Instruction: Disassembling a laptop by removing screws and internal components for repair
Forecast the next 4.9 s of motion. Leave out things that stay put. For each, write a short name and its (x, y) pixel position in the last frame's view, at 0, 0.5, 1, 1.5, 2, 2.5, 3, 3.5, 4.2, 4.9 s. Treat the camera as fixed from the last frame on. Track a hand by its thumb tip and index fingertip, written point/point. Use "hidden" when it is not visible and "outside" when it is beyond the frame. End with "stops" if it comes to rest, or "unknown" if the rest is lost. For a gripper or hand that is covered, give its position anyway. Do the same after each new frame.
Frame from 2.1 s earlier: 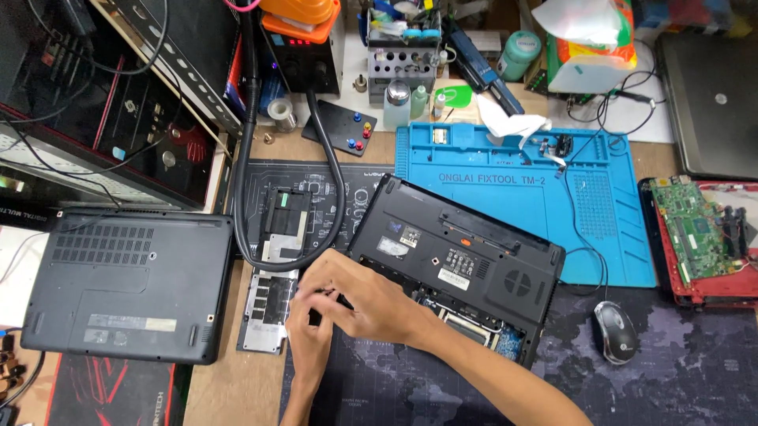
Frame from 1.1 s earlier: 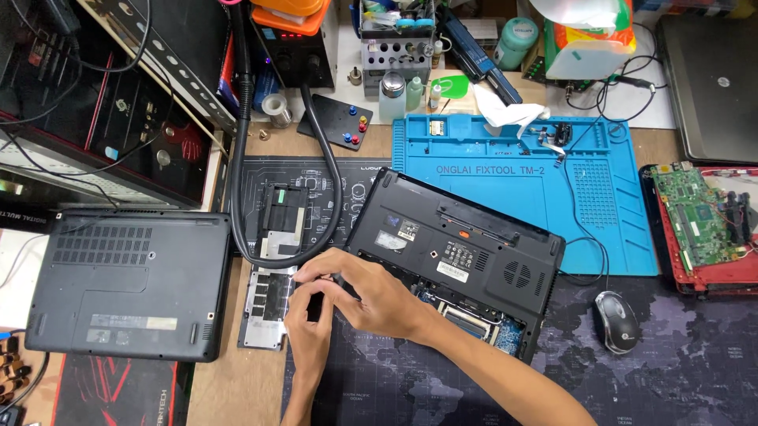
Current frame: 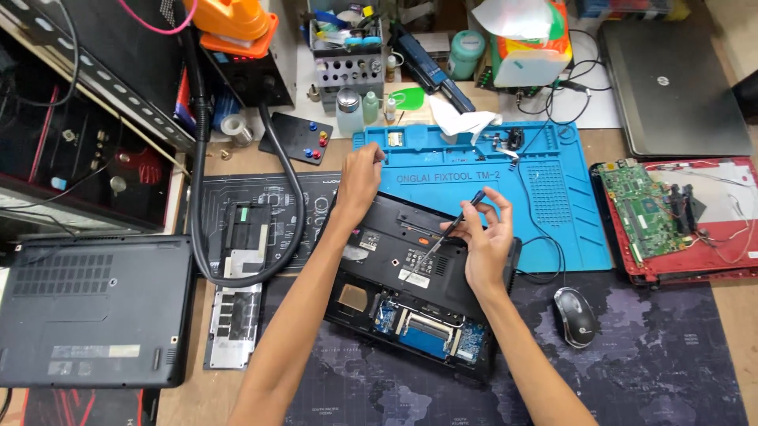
black-handled screwdriver: (451, 228) (450, 228) (456, 224) (452, 232) (403, 250) (394, 248) stops
left hand: (378, 162)/(382, 157) (380, 160)/(386, 155) (367, 218)/(370, 204) (374, 234)/(371, 207) (374, 234)/(370, 206) (378, 247)/(384, 233) (394, 266)/(393, 261) stops
right hand: (469, 206)/(488, 190) (469, 205)/(490, 189) (483, 207)/(503, 196) (463, 231)/(490, 216) (401, 254)/(410, 246) (390, 258)/(394, 255) (395, 254)/(394, 246) (392, 259)/(405, 256) (396, 257)/(399, 252) (394, 259)/(400, 241)

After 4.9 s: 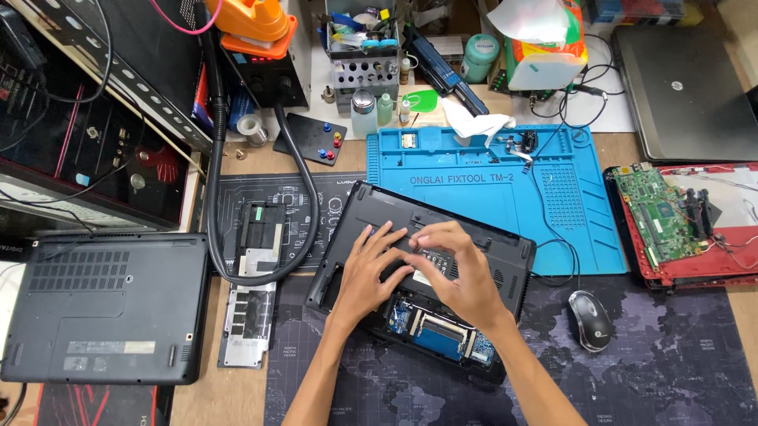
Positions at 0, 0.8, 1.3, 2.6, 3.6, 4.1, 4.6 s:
black-handled screwdriver: (417, 248) (477, 225) (472, 224) (349, 98) hidden hidden hidden
left hand: (414, 267)/(408, 261) (404, 250)/(401, 249) (391, 162)/(391, 162) (391, 210)/(382, 185) (392, 213)/(386, 189) (395, 215)/(388, 186) (450, 220)/(446, 212)
right hand: (414, 258)/(422, 239) (500, 205)/(522, 189) (491, 202)/(511, 181) (353, 105)/(353, 104) (390, 234)/(383, 216) (397, 349)/(376, 348) (392, 360)/(377, 344)

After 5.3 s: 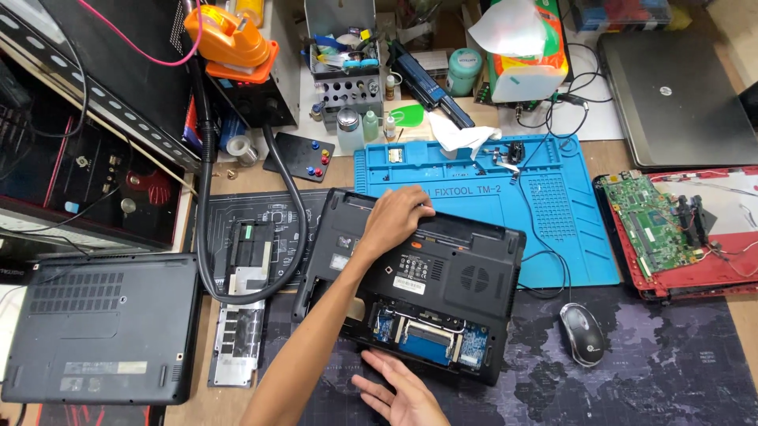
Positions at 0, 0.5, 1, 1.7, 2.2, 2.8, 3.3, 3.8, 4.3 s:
black Acer laptop: (409, 282) (419, 261) (438, 241) (417, 218) (413, 222) (420, 228) (403, 265) (402, 279) (401, 268)
left hand: (431, 206)/(426, 217) (394, 191)/(393, 201) (357, 255)/(360, 253) (398, 259)/(404, 251) (375, 260)/(376, 235) (396, 236)/(391, 213) (399, 331)/(389, 322) (370, 395)/(384, 393) (374, 356)/(383, 354)
right hand: (384, 361)/(373, 350) (422, 346)/(422, 332) (502, 252)/(504, 230) (397, 213)/(389, 175) (414, 222)/(400, 186) (432, 217)/(413, 213) (439, 194)/(429, 197) (417, 206)/(430, 197) (413, 206)/(418, 199)

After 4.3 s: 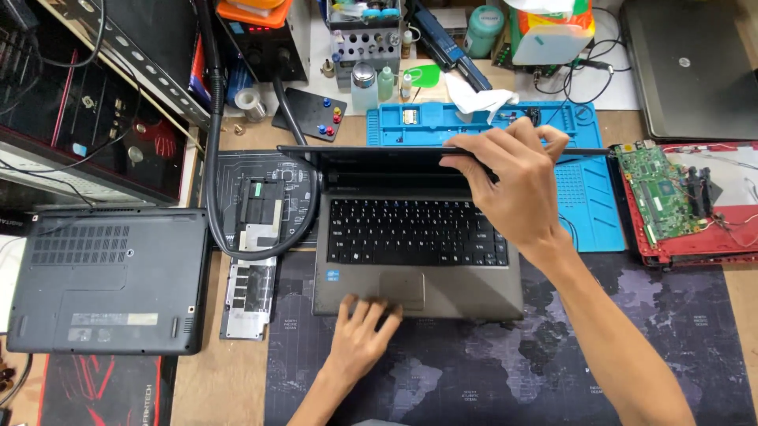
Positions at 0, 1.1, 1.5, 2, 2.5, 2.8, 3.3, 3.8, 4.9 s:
black Acer laptop: (419, 225) (426, 233) (427, 226) (427, 229) (427, 226) (421, 224) (422, 218) (421, 197) (419, 200)
thin metal pry tool: hidden hidden hidden (398, 51) (493, 143) (577, 223) (600, 177) hidden (463, 226)
left hand: (388, 311)/(396, 309) (398, 245)/(385, 240) (393, 246)/(384, 242) (392, 249)/(385, 235) (395, 254)/(390, 231) (423, 252)/(421, 225) (436, 252)/(431, 217) (434, 253)/(429, 218) (431, 252)/(422, 244)
right hand: (442, 157)/(447, 150) (426, 182)/(428, 183) (405, 66)/(405, 59) (390, 41)/(392, 44) (480, 164)/(458, 153) (469, 261)/(480, 243) (473, 187)/(504, 171) (471, 95)/(498, 93) (503, 215)/(471, 216)

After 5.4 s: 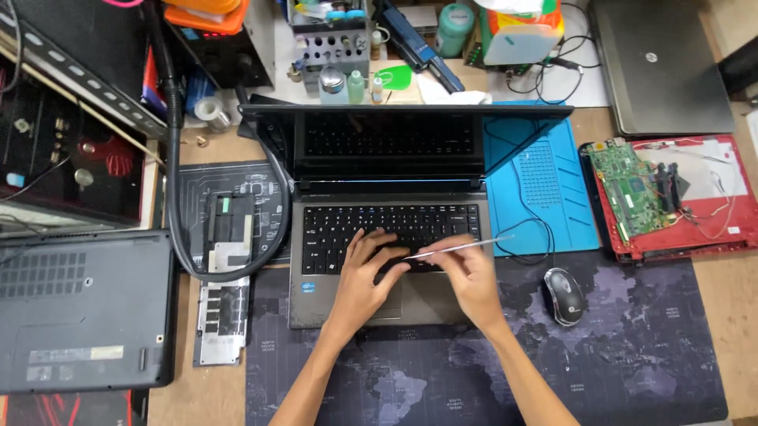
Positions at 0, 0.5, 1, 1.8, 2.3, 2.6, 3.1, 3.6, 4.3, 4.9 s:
thin metal pry tool: (457, 247) (483, 217) (459, 244) (461, 243) (447, 264) (440, 261) (462, 187) (449, 201) (401, 261) (426, 185)
left hand: (409, 265)/(407, 252) (426, 247)/(422, 217) (425, 245)/(420, 216) (423, 245)/(419, 218) (423, 245)/(420, 217) (419, 242)/(420, 218) (398, 241)/(402, 228) (353, 220)/(346, 204) (353, 221)/(344, 204) (332, 217)/(334, 201)
right hand: (430, 251)/(427, 250) (462, 210)/(454, 211) (444, 227)/(439, 230) (445, 227)/(446, 237) (438, 237)/(435, 239) (439, 236)/(433, 241) (451, 190)/(448, 188) (426, 201)/(425, 199) (396, 241)/(395, 244) (405, 194)/(403, 193)

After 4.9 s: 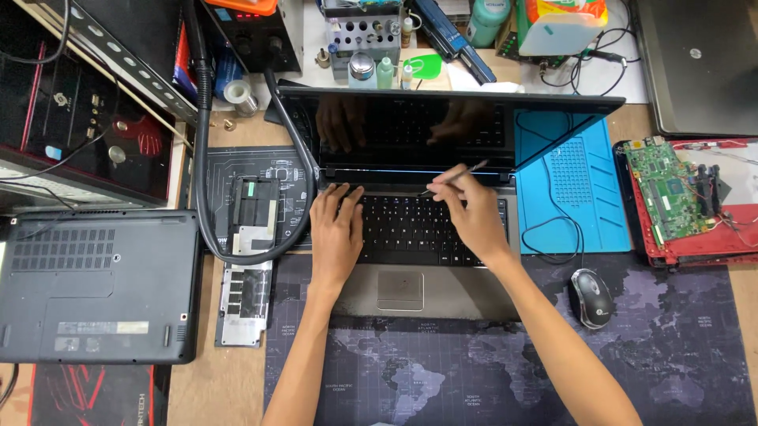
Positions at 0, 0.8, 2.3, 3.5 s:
thin metal pry tool: (457, 178) (422, 192) (419, 183) (331, 250)
left hand: (358, 206)/(360, 190) (320, 206)/(331, 186) (308, 208)/(308, 180) (302, 224)/(288, 183)
right hand: (434, 186)/(432, 184) (396, 194)/(392, 192) (395, 181)/(391, 180) (337, 227)/(328, 226)

